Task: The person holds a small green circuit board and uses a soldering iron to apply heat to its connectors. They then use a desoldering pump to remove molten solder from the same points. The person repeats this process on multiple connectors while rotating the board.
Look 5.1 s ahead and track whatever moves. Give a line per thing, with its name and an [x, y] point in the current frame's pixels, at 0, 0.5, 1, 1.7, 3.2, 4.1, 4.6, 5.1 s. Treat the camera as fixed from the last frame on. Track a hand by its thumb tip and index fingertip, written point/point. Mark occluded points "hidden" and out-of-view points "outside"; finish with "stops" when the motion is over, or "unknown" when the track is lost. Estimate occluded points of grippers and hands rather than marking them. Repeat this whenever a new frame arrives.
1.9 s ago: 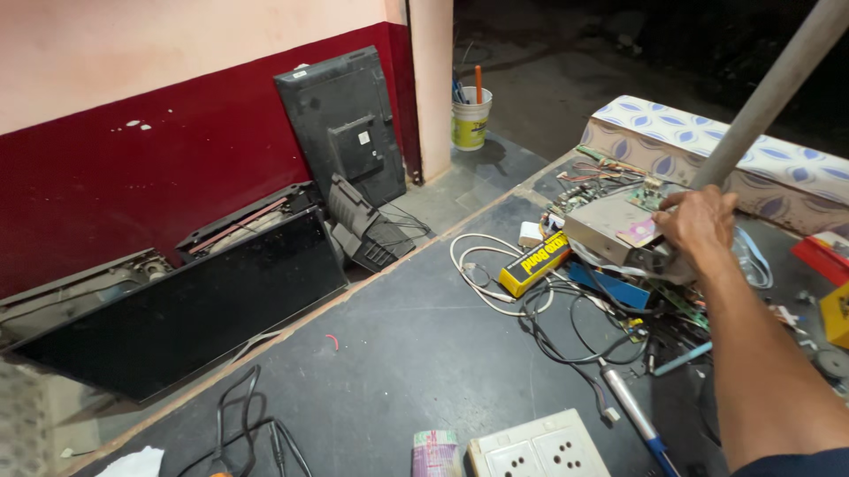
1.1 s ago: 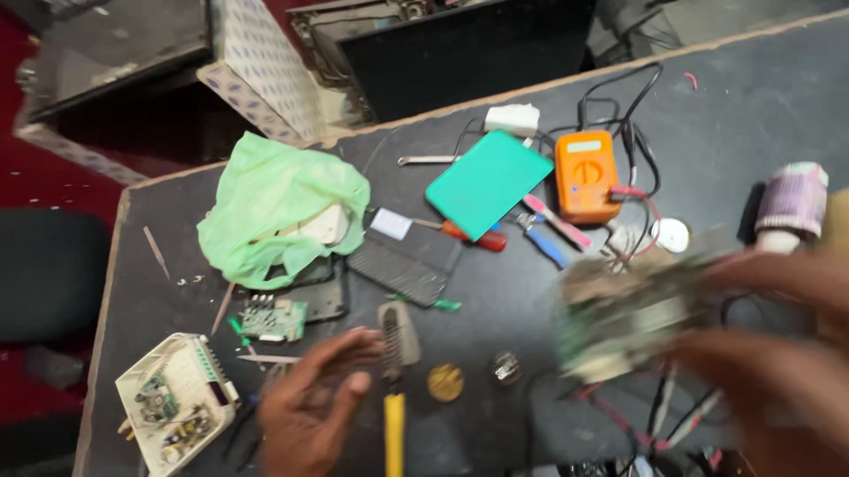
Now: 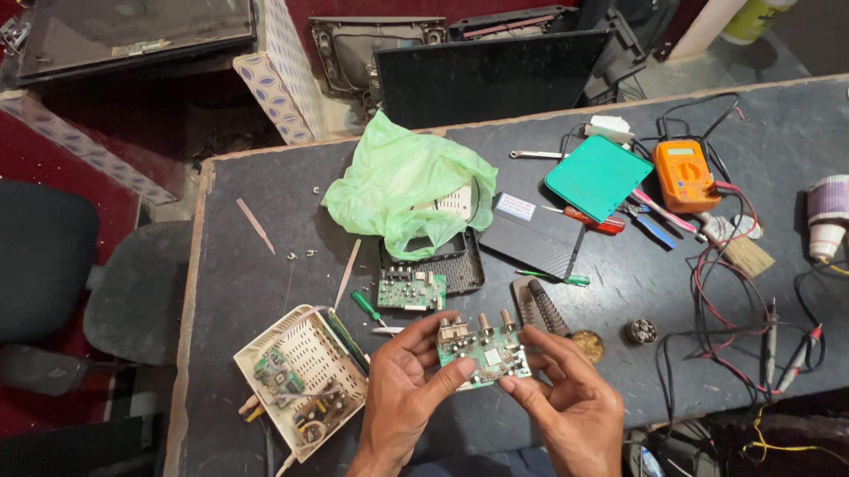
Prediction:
small green circuit board with metal connectors: [483, 354] [478, 355] [476, 360] [442, 389] [451, 392] [467, 376] [464, 376] [423, 372]
left hand: [470, 364]/[458, 314] [463, 378]/[467, 328] [425, 358]/[456, 320] [397, 372]/[442, 342] [423, 375]/[456, 356] [475, 405]/[446, 327] [478, 400]/[458, 339] [386, 346]/[449, 348]
right hand: [509, 380]/[527, 330] [467, 392]/[469, 377] [463, 390]/[455, 375] [546, 380]/[546, 364] [483, 380]/[479, 365] [482, 389]/[491, 344] [485, 390]/[490, 344] [574, 408]/[545, 371]

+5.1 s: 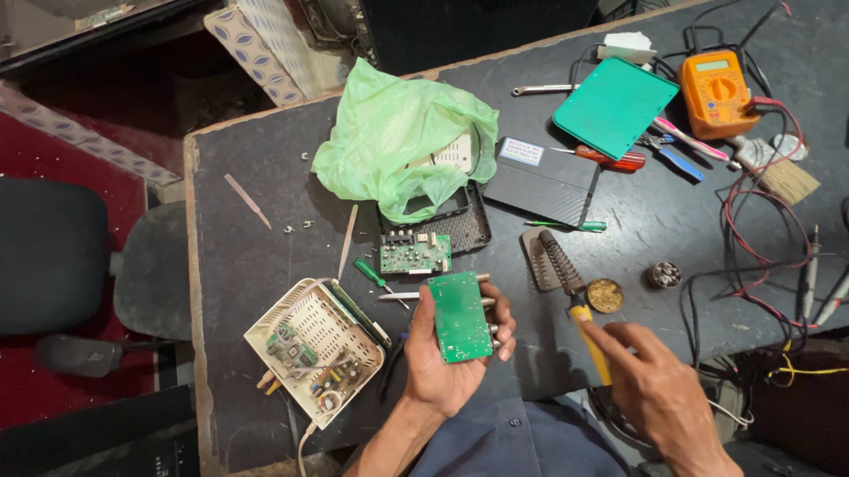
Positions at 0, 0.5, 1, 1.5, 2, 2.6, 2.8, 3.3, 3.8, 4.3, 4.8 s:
small green circuit board with metal connectors: [460, 317] [463, 317] [488, 319] [520, 324] [516, 327] [500, 326] [488, 325] [401, 327] [361, 328] [351, 336] [334, 338]
yellow-handled soldering iron: [584, 321] [590, 325] [717, 352] [596, 261] [610, 269] [583, 283] [555, 285] [642, 379] [628, 359] [572, 289] [593, 303]
left hand: [419, 289]/[490, 292] [422, 287]/[491, 290] [451, 285]/[518, 296] [509, 295]/[515, 274] [526, 331]/[512, 267] [508, 331]/[503, 287] [497, 334]/[495, 299] [385, 310]/[378, 298] [333, 317]/[323, 307] [322, 329]/[313, 316] [304, 334]/[295, 322]
right hand: [613, 354]/[586, 316] [605, 371]/[592, 331] [780, 397]/[776, 370] [554, 332]/[597, 297] [549, 333]/[604, 307] [524, 338]/[567, 324] [512, 344]/[543, 324] [678, 414]/[654, 404] [671, 379]/[643, 370] [597, 326]/[591, 278] [446, 289]/[438, 264]

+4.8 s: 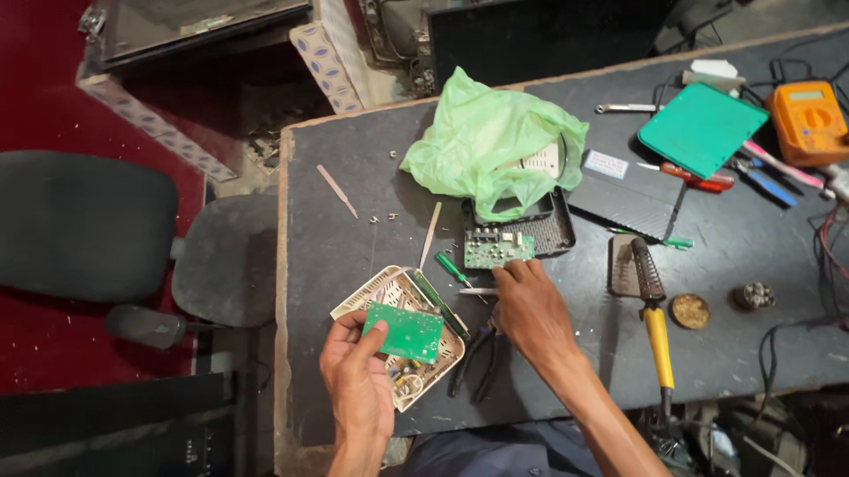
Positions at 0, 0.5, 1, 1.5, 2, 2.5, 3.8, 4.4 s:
small green circuit board with metal connectors: [403, 333] [405, 337] [448, 335] [543, 274] [586, 282] [583, 287] [598, 284] [581, 286]
silver metal tweezers: [483, 291] [468, 281] [468, 278] [585, 275] [611, 264] [636, 267] [654, 272] [638, 276]
green circuit board with black sockets: [499, 249] [483, 253] [486, 255] [509, 253] [543, 250] stops
left hand: [377, 326]/[368, 314] [378, 337]/[366, 325] [425, 337]/[404, 326] [526, 277]/[506, 238] [572, 284]/[556, 244] [565, 286]/[546, 247] [582, 286]/[566, 243] [573, 284]/[562, 245]
right hand: [505, 298]/[499, 273] [488, 291]/[489, 282] [489, 290]/[491, 278] [584, 295]/[580, 274] [596, 295]/[602, 275] [614, 296]/[622, 277] [629, 303]/[638, 275] [616, 302]/[620, 280]

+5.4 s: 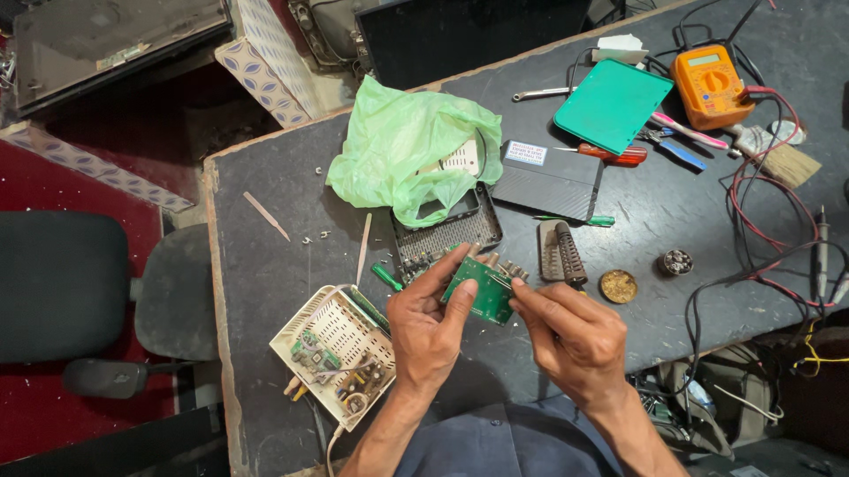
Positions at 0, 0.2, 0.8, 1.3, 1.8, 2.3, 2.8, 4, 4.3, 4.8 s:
silver metal tweezers: [501, 281] [502, 284] [503, 284] [503, 284] [500, 283] [499, 282] [496, 279] [494, 280] [489, 276] [485, 276]
right hand: [516, 304]/[514, 281] [520, 300]/[514, 279] [518, 304]/[515, 281] [518, 304]/[515, 280] [520, 300]/[513, 284] [518, 297]/[510, 284] [523, 293]/[509, 277] [512, 295]/[504, 276] [512, 291]/[499, 280] [525, 298]/[495, 276]

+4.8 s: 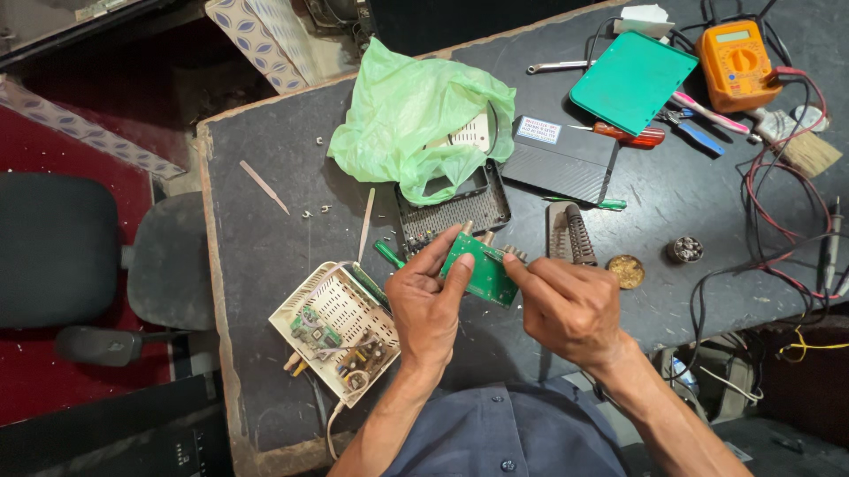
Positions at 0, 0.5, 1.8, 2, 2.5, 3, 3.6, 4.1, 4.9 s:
small green circuit board with metal connectors: [482, 270] [481, 270] [482, 267] [483, 267] [482, 266] [490, 269] [490, 284] [502, 288] [516, 288]
yellow-handled soldering iron: hidden hidden [606, 281] [606, 281] [606, 281] [661, 310] [711, 322] [727, 363] [632, 327]
silver metal tweezers: [496, 256] [497, 257] hidden hidden [530, 297] [530, 297] [530, 297] [530, 297] hidden
left hand: [470, 258]/[459, 226] [469, 261]/[459, 228] [460, 265]/[448, 229] [463, 271]/[447, 236] [466, 287]/[448, 257] [469, 296]/[471, 254] [468, 271]/[485, 253] [477, 271]/[500, 259] [481, 271]/[505, 258]
right hand: [536, 280]/[507, 256] [530, 277]/[509, 257] [542, 321]/[535, 291] [528, 323]/[518, 286] [601, 299]/[591, 285] [682, 324]/[681, 310] [723, 323]/[715, 323] [761, 375]/[730, 364] [671, 335]/[637, 323]

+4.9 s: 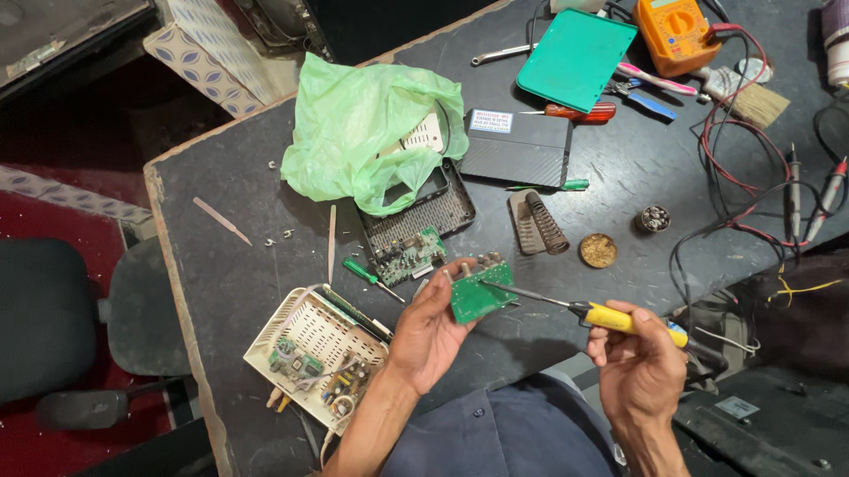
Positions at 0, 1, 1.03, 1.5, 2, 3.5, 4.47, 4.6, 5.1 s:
small green circuit board with metal connectors: [482, 291] [471, 303] stops
yellow-handled soldering iron: [601, 315] [617, 326] [617, 326] [619, 325] [618, 324] [604, 319] [596, 324] [601, 324] [610, 326]
left hand: [443, 280]/[468, 262] [427, 284]/[472, 262] [425, 283]/[472, 260] [421, 281]/[470, 259] [429, 278]/[473, 263] [438, 279]/[481, 267] [433, 284]/[483, 274] stops
right hand: [645, 315]/[611, 306] [675, 326]/[629, 315] [675, 326]/[630, 315] [680, 330]/[637, 316] [669, 317]/[627, 311] [639, 308]/[615, 316] [627, 311]/[607, 319] [634, 310]/[608, 315] [645, 321]/[630, 324]

